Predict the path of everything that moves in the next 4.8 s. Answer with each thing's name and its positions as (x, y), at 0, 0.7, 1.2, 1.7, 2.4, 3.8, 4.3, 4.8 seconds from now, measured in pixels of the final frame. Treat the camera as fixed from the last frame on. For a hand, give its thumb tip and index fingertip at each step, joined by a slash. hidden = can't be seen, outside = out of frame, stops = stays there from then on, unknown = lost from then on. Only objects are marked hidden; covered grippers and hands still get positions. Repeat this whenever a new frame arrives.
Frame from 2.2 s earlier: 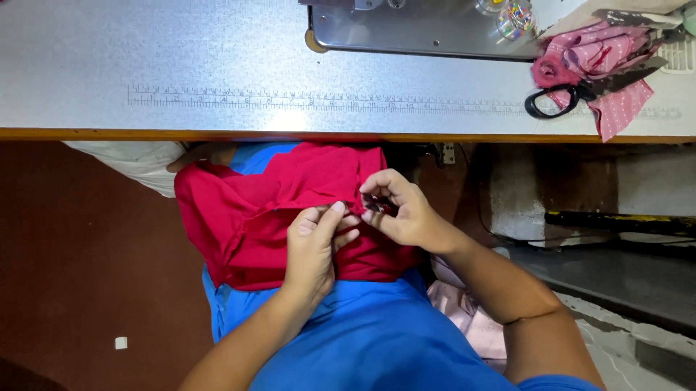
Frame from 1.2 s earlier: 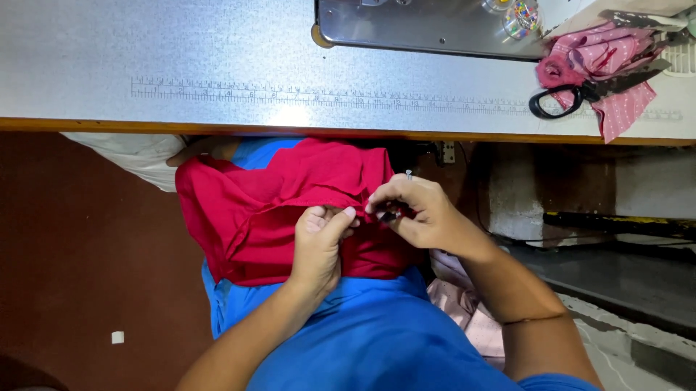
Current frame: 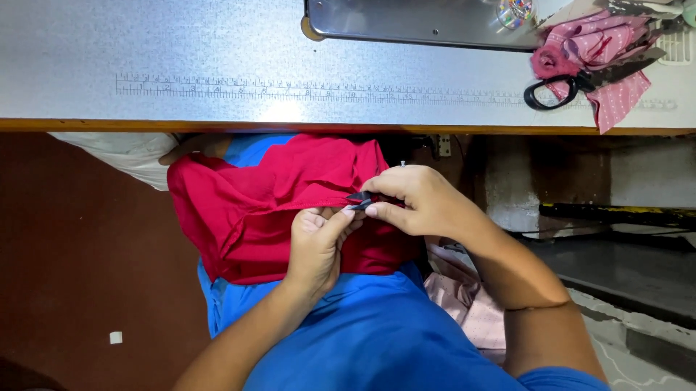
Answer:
left hand: (357, 208)/(351, 199) (358, 206)/(353, 202) (361, 206)/(356, 200) (365, 204)/(361, 195) (363, 207)/(362, 198) (366, 203)/(368, 206) (363, 205)/(364, 215) (363, 205)/(364, 218)

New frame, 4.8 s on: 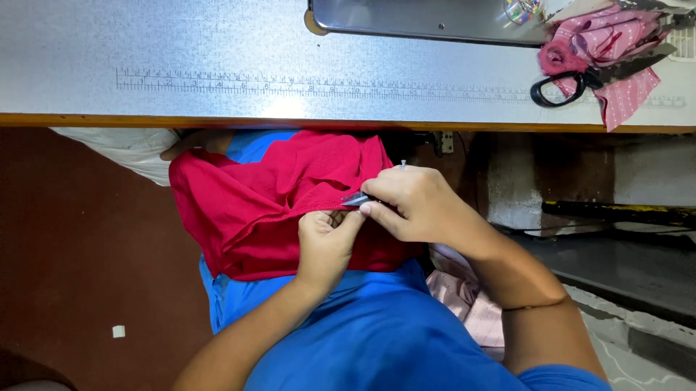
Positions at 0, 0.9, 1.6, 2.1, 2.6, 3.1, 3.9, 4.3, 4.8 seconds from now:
red fabric garment: (287, 203) (287, 203) (288, 205) (287, 203) (305, 208) (325, 208) (303, 211) (298, 213) (296, 215)
red thread snips: (367, 198) (360, 203) (370, 180) (362, 212) (492, 145) (692, 28) (457, 70) (481, 75) (481, 75)
left hand: (366, 203)/(367, 216) (362, 203)/(364, 210) (349, 204)/(359, 208) (343, 204)/(350, 199) (344, 220)/(350, 205) (282, 246)/(290, 230) (250, 238)/(236, 217) (265, 222)/(266, 215) (262, 209)/(259, 197)
right hand: (364, 206)/(367, 203) (362, 212)/(365, 207) (355, 183)/(348, 174) (355, 207)/(344, 194) (454, 131)/(455, 135) (663, 34)/(689, 2) (445, 89)/(454, 56) (327, 188)/(330, 176) (355, 170)/(339, 167)

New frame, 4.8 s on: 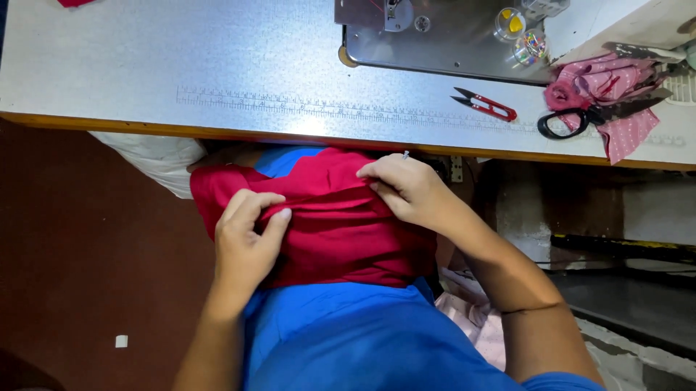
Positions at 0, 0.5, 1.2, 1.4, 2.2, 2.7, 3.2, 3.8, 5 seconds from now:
red fabric garment: (315, 217) (319, 214) (324, 213) (324, 212) (319, 209) (320, 212) (322, 212) (321, 214) (330, 217)
left hand: (286, 210)/(284, 199) (291, 203)/(293, 189) (302, 193)/(306, 181) (300, 189)/(304, 183) (299, 229)/(307, 226) (298, 218)/(300, 213) (297, 197)/(301, 191) (304, 204)/(307, 200) (325, 195)/(342, 180)
right hand: (371, 180)/(357, 177) (358, 189)/(352, 183) (368, 170)/(367, 171) (364, 167)/(353, 159) (358, 210)/(370, 207) (361, 201)/(363, 200) (348, 202)/(351, 179) (350, 195)/(356, 193) (363, 185)/(367, 184)

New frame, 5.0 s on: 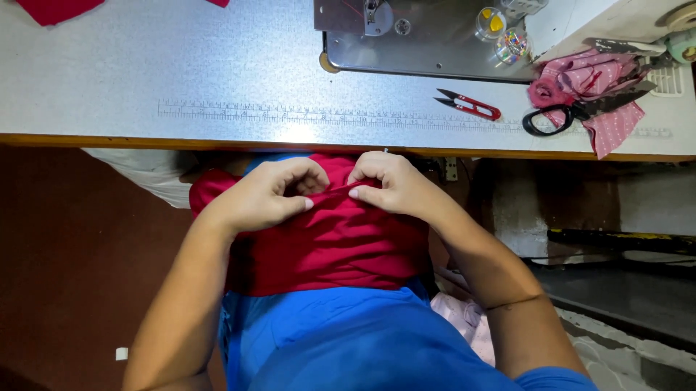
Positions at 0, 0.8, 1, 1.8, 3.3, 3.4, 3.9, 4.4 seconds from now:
left hand: (312, 203)/(328, 187) (318, 204)/(329, 197) (324, 200)/(332, 184) (324, 195)/(330, 172) (316, 196)/(316, 177) (317, 197)/(316, 176) (325, 193)/(320, 185) (331, 191)/(332, 189)
right hand: (350, 191)/(353, 190) (352, 190)/(351, 187) (353, 190)/(353, 186) (345, 188)/(348, 186) (347, 197)/(349, 196) (348, 195)/(349, 193) (349, 193)/(348, 193) (395, 138)/(392, 132)

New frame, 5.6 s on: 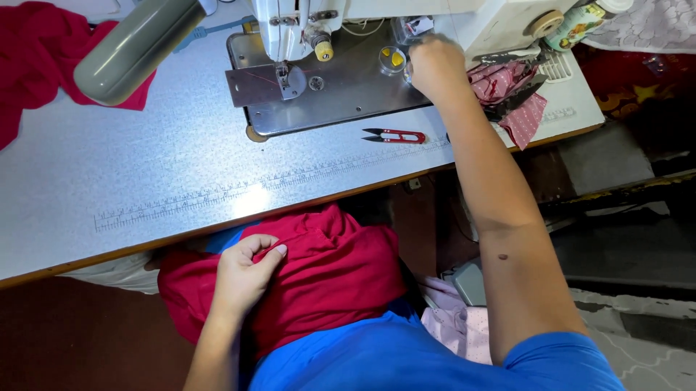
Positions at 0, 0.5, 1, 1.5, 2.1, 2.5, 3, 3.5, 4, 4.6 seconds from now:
red fabric garment: (289, 280) (288, 280) (288, 280) (287, 280) (287, 280) (285, 279) (284, 283) (277, 283) (268, 290) (265, 290)
left hand: (281, 247)/(284, 253) (281, 248)/(283, 253) (280, 248)/(283, 251) (280, 248)/(283, 251) (280, 248)/(283, 252) (278, 252)/(280, 251) (276, 258)/(277, 254) (273, 261)/(275, 260) (271, 278)/(274, 274) (272, 280)/(274, 276)
right hand: (417, 63)/(420, 66) (420, 47)/(429, 59) (437, 69)/(427, 69) (429, 72)/(431, 73) (442, 70)/(423, 79) (319, 152)/(321, 154) (295, 167)/(299, 164) (295, 232)/(290, 235) (281, 261)/(278, 266) (282, 262)/(280, 267)

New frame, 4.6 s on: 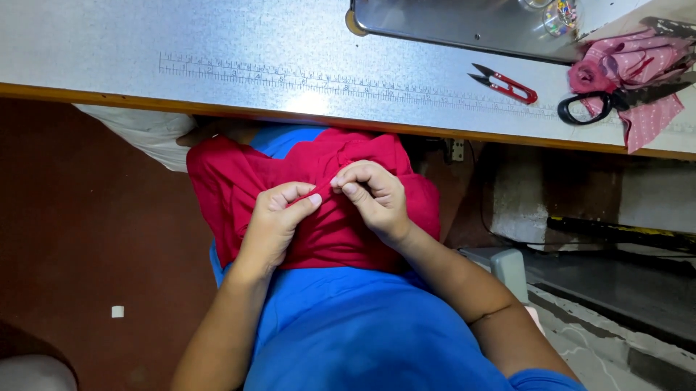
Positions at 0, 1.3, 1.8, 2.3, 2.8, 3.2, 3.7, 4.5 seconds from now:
left hand: (319, 196)/(322, 192) (319, 205)/(325, 202) (325, 205)/(335, 203) (312, 219)/(313, 220) (307, 215)/(316, 206) (318, 209)/(328, 214) (268, 223)/(273, 215) (329, 204)/(332, 206)
right hand: (343, 181)/(338, 185) (349, 191)/(344, 198) (345, 188)/(341, 200) (340, 193)/(339, 197) (341, 194)/(337, 202) (336, 202)/(334, 208) (393, 167)/(387, 165) (384, 240)/(385, 164)

